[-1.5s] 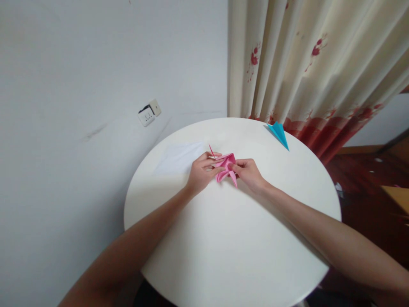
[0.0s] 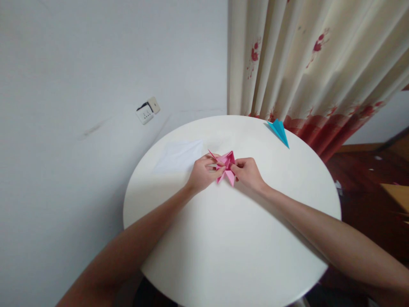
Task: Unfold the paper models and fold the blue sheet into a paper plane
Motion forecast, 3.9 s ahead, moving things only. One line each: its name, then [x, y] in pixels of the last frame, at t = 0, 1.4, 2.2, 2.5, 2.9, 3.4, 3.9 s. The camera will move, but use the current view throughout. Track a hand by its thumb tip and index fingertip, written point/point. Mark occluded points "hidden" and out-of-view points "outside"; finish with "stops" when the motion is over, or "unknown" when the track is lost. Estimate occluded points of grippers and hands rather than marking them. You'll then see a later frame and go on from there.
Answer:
pink origami paper: [226, 166] [225, 166] [224, 164] [224, 164] [227, 160] [221, 152] [218, 162]
left hand: [226, 169]/[225, 166] [226, 166]/[224, 167] [225, 165]/[223, 165] [227, 165]/[223, 164] [223, 163]/[222, 167] [208, 152]/[206, 158] [211, 154]/[202, 145]
right hand: [231, 166]/[231, 174] [231, 167]/[231, 175] [227, 158]/[225, 171] [227, 159]/[226, 171] [233, 159]/[233, 171] [239, 157]/[239, 170] [238, 158]/[241, 169]

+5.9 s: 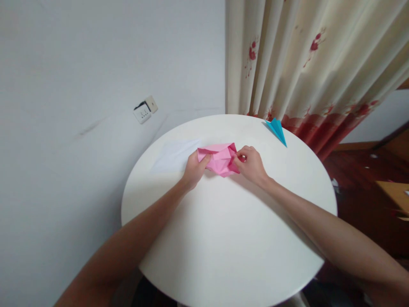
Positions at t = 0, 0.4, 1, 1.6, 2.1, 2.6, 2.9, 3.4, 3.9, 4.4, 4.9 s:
pink origami paper: [219, 159] [228, 161] [240, 158] [236, 162] [193, 146] [183, 151] [178, 153] [169, 149] stops
blue origami paper: [276, 130] [276, 130] [276, 130] [276, 130] [276, 130] [276, 130] [276, 130] [277, 128] [229, 148] [229, 183] [228, 176]
left hand: [212, 155]/[212, 152] [214, 158]/[215, 157] [220, 170]/[203, 141] [218, 183]/[218, 150] [173, 160]/[178, 136] unknown
right hand: [236, 156]/[235, 161] [250, 149]/[253, 152] [264, 140]/[262, 144] [262, 142]/[260, 146] [256, 143]/[256, 145] [254, 146]/[252, 148] [256, 145]/[252, 145] [272, 146]/[274, 143] [240, 150]/[237, 149] [224, 157]/[227, 153] [229, 156]/[235, 160]

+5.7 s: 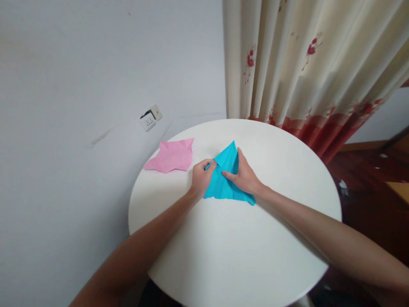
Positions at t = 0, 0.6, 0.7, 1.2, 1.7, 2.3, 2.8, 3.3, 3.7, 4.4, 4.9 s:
blue origami paper: [228, 177] [224, 172] [225, 173] [227, 173] [226, 175] [228, 176] [234, 180] [230, 176] [230, 178] [230, 178] [182, 154]
left hand: [216, 162]/[218, 165] [220, 165]/[218, 160] [219, 164]/[220, 159] [215, 161]/[213, 163] [201, 154]/[197, 157] [206, 157]/[203, 160] [211, 158]/[207, 153] [211, 158]/[209, 151] [213, 159]/[209, 152] [215, 162]/[209, 151] [174, 142]/[170, 131]
right hand: [224, 171]/[237, 147] [227, 169]/[235, 148] [224, 172]/[233, 148] [239, 156]/[239, 163] [240, 156]/[238, 158] [243, 157]/[239, 159] [253, 151]/[252, 152] [246, 151]/[243, 147] [244, 153]/[243, 149] [244, 158]/[243, 152] [238, 160]/[237, 154]

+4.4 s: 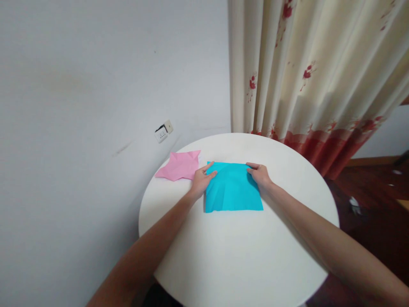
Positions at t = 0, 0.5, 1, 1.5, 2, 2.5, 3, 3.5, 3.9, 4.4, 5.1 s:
blue origami paper: [233, 187] [190, 164] [186, 166] [180, 165] [177, 166] [177, 166] [175, 166] [177, 167] [177, 167] [195, 161] [234, 180]
left hand: [219, 172]/[214, 162] [185, 153]/[181, 143] [198, 161]/[194, 157] [193, 159]/[188, 155] [230, 180]/[226, 168] [227, 181]/[227, 172] [197, 164]/[193, 161] [201, 163]/[199, 162] [204, 170]/[198, 164] [207, 166]/[203, 161] [225, 175]/[226, 168]
right hand: [246, 169]/[245, 163] [240, 171]/[239, 165] [240, 171]/[239, 167] [243, 172]/[239, 169] [236, 174]/[237, 166] [238, 176]/[237, 169] [241, 177]/[239, 170] [241, 177]/[239, 170] [241, 177]/[239, 170] [241, 177]/[239, 169] [240, 173]/[242, 167]

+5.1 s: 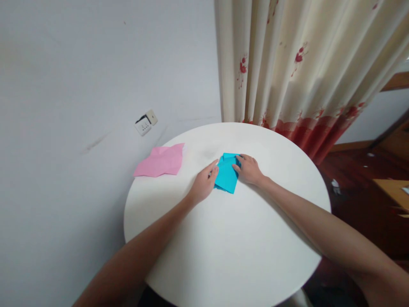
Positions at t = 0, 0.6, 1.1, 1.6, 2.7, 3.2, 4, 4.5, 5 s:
blue origami paper: [227, 172] [219, 188] [219, 192] stops
left hand: [217, 168]/[218, 161] [210, 170]/[209, 163] [207, 168]/[213, 161] [220, 178]/[220, 167] stops

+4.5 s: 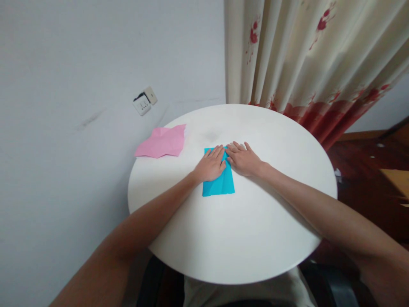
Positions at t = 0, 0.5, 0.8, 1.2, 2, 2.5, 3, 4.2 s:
right hand: [229, 158]/[225, 150] [234, 193]/[232, 191] [237, 226]/[237, 214] [223, 187]/[227, 180] [227, 156]/[225, 147] [225, 157]/[226, 145] [224, 159]/[223, 147] [226, 155]/[225, 146]

